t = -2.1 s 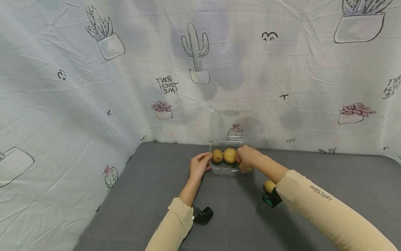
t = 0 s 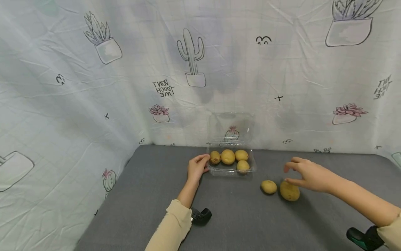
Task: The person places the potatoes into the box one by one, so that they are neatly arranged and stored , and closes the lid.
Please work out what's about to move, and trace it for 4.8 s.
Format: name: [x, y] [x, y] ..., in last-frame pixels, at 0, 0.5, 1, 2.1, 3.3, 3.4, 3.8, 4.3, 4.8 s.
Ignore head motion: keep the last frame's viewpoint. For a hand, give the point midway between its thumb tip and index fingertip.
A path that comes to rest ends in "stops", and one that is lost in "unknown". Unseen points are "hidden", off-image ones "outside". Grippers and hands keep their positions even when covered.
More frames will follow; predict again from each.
right hand: [284, 180] [285, 187] [280, 193] [279, 193] [279, 197] [280, 197] [280, 197] [280, 197] [280, 193]

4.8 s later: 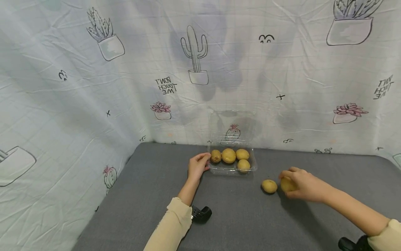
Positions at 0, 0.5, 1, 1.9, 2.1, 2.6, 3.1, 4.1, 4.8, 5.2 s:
large yellow potato: [289, 185] [280, 179] [252, 167] [233, 161] [231, 160] [229, 161] [229, 162] stops
right hand: [281, 191] [273, 182] [246, 170] [225, 162] [224, 162] [223, 162] [223, 161] [225, 162] [238, 159] [260, 164]

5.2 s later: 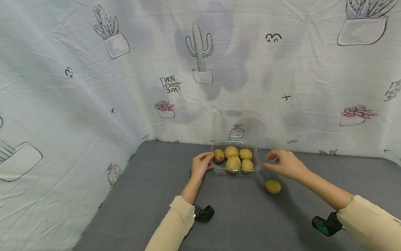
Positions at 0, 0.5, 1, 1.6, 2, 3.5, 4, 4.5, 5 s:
small oval potato: [273, 187] [273, 187] [272, 186] [273, 186] [272, 186] [236, 165] [225, 157] [220, 160] [219, 160]
right hand: [264, 165] [270, 175] [265, 184] [266, 190] [267, 190] [231, 167] [220, 158] [214, 161] [213, 161]

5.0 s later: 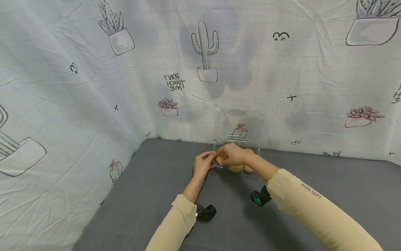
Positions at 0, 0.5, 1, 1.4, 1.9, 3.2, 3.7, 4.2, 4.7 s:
clear plastic box with hinged lid: [238, 142] [238, 142] [238, 142] [238, 142] [238, 142] [238, 142] [239, 141] [240, 142] [238, 152]
left hand: [214, 153] [214, 153] [214, 153] [214, 153] [214, 153] [214, 128] [216, 113] [215, 113] [214, 134]
right hand: [216, 161] [217, 163] [218, 163] [218, 164] [218, 164] [244, 134] [262, 117] [263, 121] [266, 139]

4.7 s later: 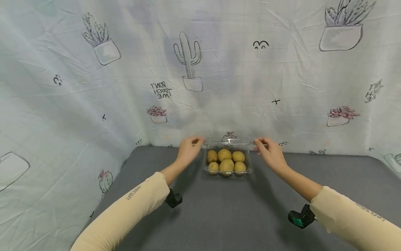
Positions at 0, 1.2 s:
left hand: [203, 140] [203, 169]
right hand: [253, 142] [250, 171]

